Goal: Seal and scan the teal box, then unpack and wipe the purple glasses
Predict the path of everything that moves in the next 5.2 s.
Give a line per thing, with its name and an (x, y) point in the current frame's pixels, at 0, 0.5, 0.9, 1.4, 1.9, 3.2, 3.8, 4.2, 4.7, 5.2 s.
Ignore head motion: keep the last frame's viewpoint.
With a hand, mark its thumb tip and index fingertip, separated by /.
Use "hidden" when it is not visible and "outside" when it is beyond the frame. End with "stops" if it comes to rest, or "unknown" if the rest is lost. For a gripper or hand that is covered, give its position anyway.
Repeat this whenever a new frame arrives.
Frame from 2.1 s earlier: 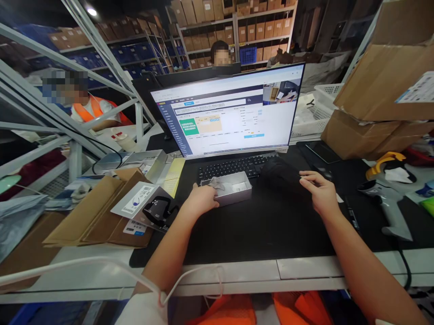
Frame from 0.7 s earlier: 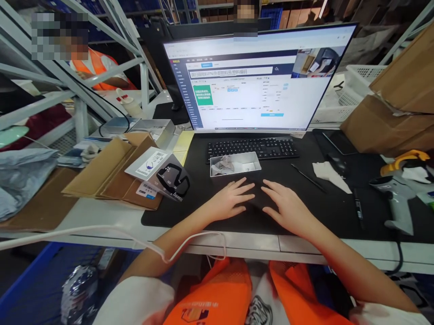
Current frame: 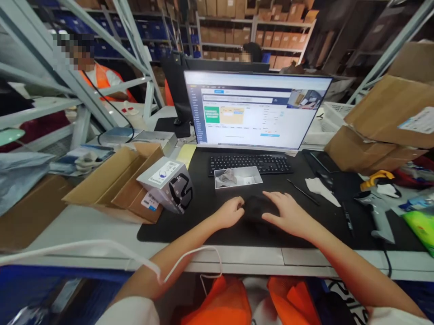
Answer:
black glasses case: (256, 208) (245, 210) (264, 215) (275, 216) hidden (260, 211) stops
left hand: (240, 210)/(242, 210) (233, 214)/(231, 214) (242, 201)/(248, 198) (273, 220)/(279, 202) (269, 214)/(276, 202) (246, 204)/(248, 198) (256, 234)/(257, 201) (256, 235)/(259, 203) (257, 235)/(258, 203) (260, 230)/(255, 216)
right hand: (264, 214)/(261, 193) (246, 221)/(245, 198) (288, 210)/(281, 203) (287, 220)/(286, 223) (252, 200)/(255, 204) (271, 223)/(276, 227) (276, 221)/(274, 219) (277, 217)/(280, 223) (280, 217)/(282, 222) (282, 216)/(283, 219)

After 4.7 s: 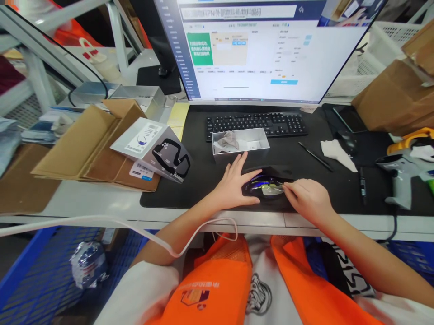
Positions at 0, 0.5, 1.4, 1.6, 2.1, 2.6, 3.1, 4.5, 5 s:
black glasses case: (267, 181) (266, 180) (275, 184) (275, 187) (275, 189) (273, 184) (265, 186) (261, 189) (261, 189)
purple glasses: (266, 185) (266, 185) (378, 182) (380, 160) (300, 155) (304, 154) stops
gray cloth pouch: (228, 142) (228, 142) (228, 142) (228, 142) (228, 142) (228, 142) (228, 142) (213, 110) (212, 138)
white translucent sleeve: hidden hidden hidden hidden hidden hidden (249, 141) (249, 141) (233, 142)
left hand: (258, 203)/(261, 171) (261, 198)/(257, 184) (259, 193)/(263, 186) (259, 203)/(266, 182) (258, 211)/(253, 205) (263, 202)/(255, 199) (261, 197)/(247, 198) (190, 91)/(196, 80) (220, 99)/(224, 116)
right hand: (285, 186)/(286, 191) (287, 184)/(287, 188) (355, 189)/(343, 189) (372, 167)/(363, 168) (302, 142)/(307, 151) (296, 191)/(291, 191) (277, 199)/(277, 203) (249, 143)/(249, 145) (248, 141)/(242, 138)

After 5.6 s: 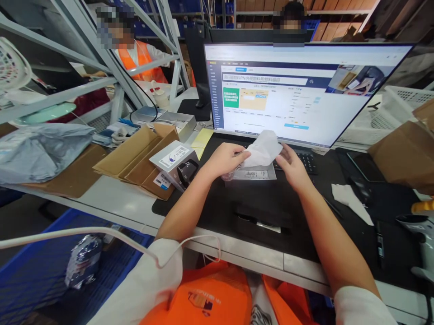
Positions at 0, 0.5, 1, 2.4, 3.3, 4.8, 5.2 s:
gray cloth pouch: (229, 172) (233, 173) (249, 165) (249, 159) (254, 160) hidden (266, 224)
white translucent sleeve: (262, 150) (293, 151) (314, 144) (273, 152) hidden hidden (260, 213)
left hand: (250, 152)/(245, 161) (255, 156)/(249, 159) (247, 147)/(250, 137) (233, 138)/(233, 135) (214, 120)/(229, 134) (247, 215)/(256, 204) (249, 230)/(258, 207)
right hand: (274, 156)/(275, 146) (325, 142)/(322, 150) (330, 151)/(332, 153) (257, 186)/(249, 177) (285, 178)/(276, 184) unknown

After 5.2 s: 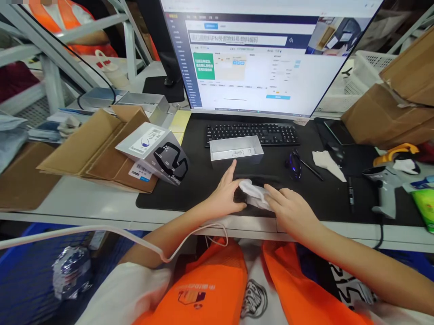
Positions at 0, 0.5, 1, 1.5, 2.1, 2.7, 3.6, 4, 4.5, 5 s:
black glasses case: (256, 188) (249, 192) (258, 201) (268, 202) (249, 177) (232, 153) (236, 151) (238, 153) (239, 153) (243, 152)
open white box tray: (236, 151) (236, 151) (236, 151) (237, 156) (232, 157) (236, 167) (239, 162) (241, 165) stops
gray cloth pouch: (258, 197) (248, 196) (267, 203) (282, 205) (261, 167) (244, 135) stops
white translucent sleeve: (251, 188) (259, 191) (268, 195) (280, 198) hidden hidden hidden hidden hidden hidden
left hand: (243, 205)/(249, 183) (241, 199)/(248, 192) (246, 211)/(245, 199) (222, 171)/(225, 174) (228, 169)/(229, 153) (225, 165)/(207, 140) (227, 164)/(216, 140) (228, 155)/(226, 153) (229, 156)/(222, 158) (224, 150)/(227, 155)
right hand: (279, 206)/(266, 199) (254, 201)/(249, 195) (271, 211)/(276, 178) (287, 211)/(289, 194) unknown

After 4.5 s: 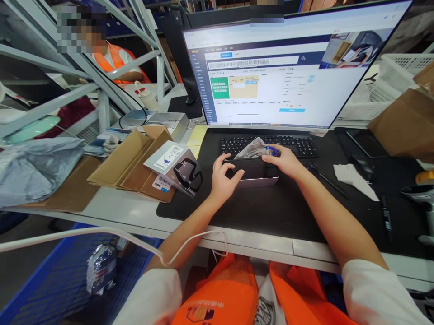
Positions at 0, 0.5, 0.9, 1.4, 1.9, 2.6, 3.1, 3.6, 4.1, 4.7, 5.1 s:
black glasses case: (251, 168) (255, 168) (254, 166) (254, 167) (256, 165) (256, 167) (263, 169) stops
open white box tray: (254, 181) (255, 180) (254, 179) (253, 178) (254, 174) (253, 172) (249, 178) (258, 177) stops
purple glasses: (313, 170) (313, 170) (313, 170) (313, 170) (313, 170) (313, 170) (312, 175) (320, 181) (277, 136) (286, 147) (277, 139)
gray cloth pouch: (256, 149) (256, 149) (254, 148) (253, 149) (253, 149) (255, 156) (262, 152) (262, 156) stops
left hand: (241, 170)/(235, 172) (236, 165)/(240, 168) (235, 165)/(239, 168) (238, 170)/(239, 169) (242, 174)/(242, 167) (240, 174)/(241, 171) (274, 181)/(280, 178) (305, 184)/(315, 163) (278, 141)/(267, 130) (281, 149)/(276, 136) (269, 140)/(262, 126)
right hand: (261, 157)/(262, 147) (271, 151)/(271, 138) (274, 164)/(266, 161) (269, 165)/(261, 160) (272, 165)/(265, 160) (335, 141)/(328, 141) (320, 186)/(311, 184) (328, 187)/(321, 189) (308, 134)/(301, 143) (309, 166)/(308, 171) (351, 150)/(354, 157)

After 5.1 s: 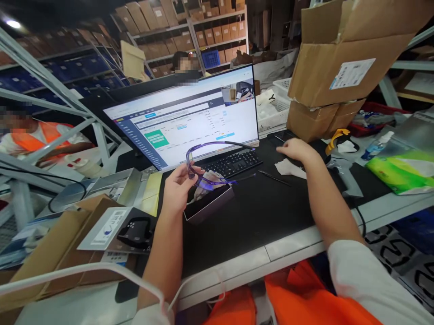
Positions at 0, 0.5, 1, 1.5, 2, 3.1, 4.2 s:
purple glasses: (207, 170) (203, 166) (197, 170) (184, 185) (192, 180) (211, 183) (212, 185)
off-white wiping cloth: (290, 169) (295, 140) (282, 144) (205, 172) (220, 174) (233, 184) (236, 183)
left hand: (199, 173)/(194, 163) (193, 173)/(187, 158) (190, 176)/(185, 156) (198, 180)/(179, 158) (198, 182)/(178, 159) (210, 185)/(210, 173) (210, 185)/(211, 172)
right hand: (275, 151)/(280, 155) (298, 140)/(298, 146) (288, 121)/(290, 132) (208, 193)/(208, 195) (222, 173)/(210, 163) (229, 180)/(233, 181) (228, 178)/(233, 183)

